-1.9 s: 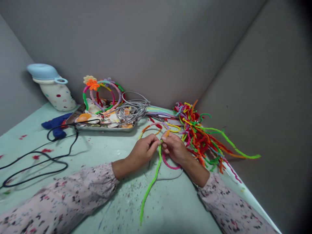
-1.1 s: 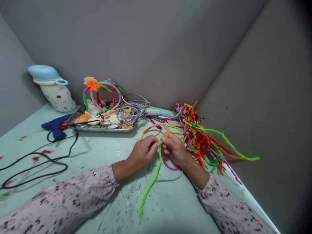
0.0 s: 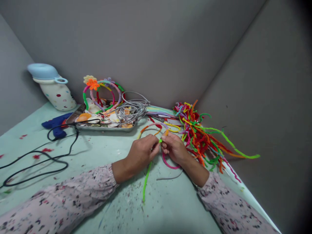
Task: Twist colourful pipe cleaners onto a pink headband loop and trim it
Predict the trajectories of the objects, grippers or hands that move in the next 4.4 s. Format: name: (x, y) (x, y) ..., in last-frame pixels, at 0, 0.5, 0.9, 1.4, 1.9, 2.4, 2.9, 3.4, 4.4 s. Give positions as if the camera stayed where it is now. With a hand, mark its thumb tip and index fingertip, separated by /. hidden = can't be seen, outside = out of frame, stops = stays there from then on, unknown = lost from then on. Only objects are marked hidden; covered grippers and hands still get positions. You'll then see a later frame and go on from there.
wire headband with multicoloured wrapping: (166, 133) (166, 133) (166, 133) (166, 133) (173, 129) (171, 133) (169, 132) stops
lime green pipe cleaner: (149, 170) (148, 169) (148, 169) (159, 140) (165, 134) (144, 131) (144, 128) (144, 130) (145, 132)
left hand: (158, 145)/(157, 148) (157, 145)/(157, 147) (157, 144)/(158, 145) (156, 144)/(157, 146) (163, 150)/(165, 145) (164, 143)/(161, 145) (159, 140)/(158, 144) stops
right hand: (162, 137)/(163, 141) (162, 136)/(164, 141) (162, 136)/(163, 141) (162, 136)/(163, 141) (169, 132)/(170, 133) (167, 137)/(168, 136) (164, 137)/(164, 137) stops

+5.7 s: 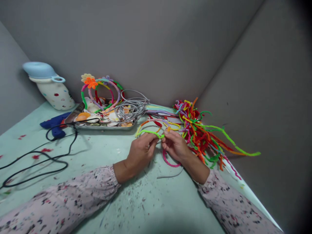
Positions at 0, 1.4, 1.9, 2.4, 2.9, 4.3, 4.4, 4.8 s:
wire headband with multicoloured wrapping: (169, 130) (178, 128) (179, 127) (186, 126) (178, 129) (170, 132) stops
lime green pipe cleaner: (148, 132) (156, 130) (158, 142) (155, 121) (146, 146) (140, 160) (140, 161) (142, 152)
left hand: (156, 140)/(160, 141) (161, 146)/(163, 130) (159, 143)/(159, 142) (172, 180)/(179, 179) (158, 141)/(156, 139) (156, 142)/(160, 145) (157, 142)/(160, 145) (159, 139)/(160, 142)
right hand: (165, 133)/(165, 135) (176, 129)/(178, 132) (175, 130)/(177, 132) (180, 126)/(181, 128) (173, 131)/(174, 131) (165, 134)/(167, 136) stops

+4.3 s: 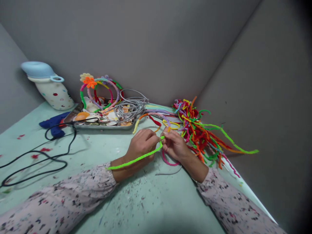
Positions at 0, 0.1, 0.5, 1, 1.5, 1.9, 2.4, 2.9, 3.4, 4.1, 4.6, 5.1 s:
lime green pipe cleaner: (138, 159) (139, 160) (140, 151) (140, 154) (141, 161) (141, 169) (143, 169) (155, 159) (162, 139) stops
left hand: (155, 141)/(158, 144) (155, 141)/(159, 144) (157, 137)/(159, 141) (162, 140)/(159, 146) (160, 141)/(159, 145) (160, 142)/(159, 145) (160, 143)/(159, 145) (160, 143)/(159, 145) (159, 143)/(157, 145) (158, 141)/(155, 144) stops

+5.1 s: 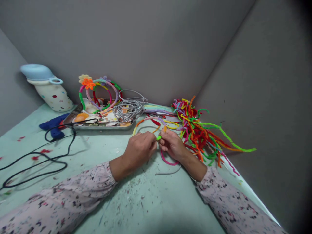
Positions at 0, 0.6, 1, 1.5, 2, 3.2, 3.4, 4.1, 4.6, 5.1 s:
wire headband with multicoloured wrapping: (165, 129) (168, 128) (177, 126) (170, 129) (169, 129) stops
lime green pipe cleaner: (159, 138) (154, 136) (149, 125) (142, 126) (139, 125) (141, 122) stops
left hand: (155, 141)/(153, 144) (156, 139)/(154, 136) (157, 138)/(152, 134) (162, 141)/(159, 138) (160, 138)/(158, 139) (156, 136)/(154, 141) (156, 136)/(154, 141) (157, 137)/(157, 139) (157, 137)/(156, 141) (156, 139)/(157, 140)
right hand: (161, 132)/(162, 137) (163, 131)/(164, 134) (173, 128)/(174, 129) (165, 132)/(165, 134) (163, 132)/(163, 133) stops

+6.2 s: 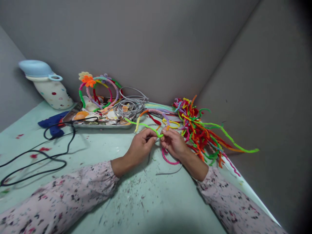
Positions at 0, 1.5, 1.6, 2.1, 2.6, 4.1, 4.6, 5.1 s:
lime green pipe cleaner: (143, 125) (148, 127) (149, 127) (140, 136) (139, 129) (137, 129) stops
left hand: (156, 138)/(157, 140) (161, 142)/(168, 136) (162, 143)/(169, 139) (158, 135)/(162, 132) (157, 137)/(159, 137) (153, 136)/(157, 137) (153, 135)/(155, 135) (152, 135)/(155, 135)

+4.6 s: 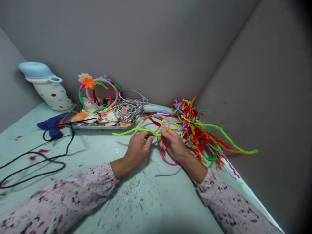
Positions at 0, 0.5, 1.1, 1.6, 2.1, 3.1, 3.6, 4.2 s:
lime green pipe cleaner: (136, 129) (137, 129) (135, 129) (133, 136) (136, 137) (136, 147) (138, 159) (144, 166)
left hand: (153, 137)/(154, 136) (152, 137)/(154, 137) (152, 136)/(155, 134) (151, 138)/(156, 140) (154, 138)/(157, 136) (157, 139)/(156, 144) stops

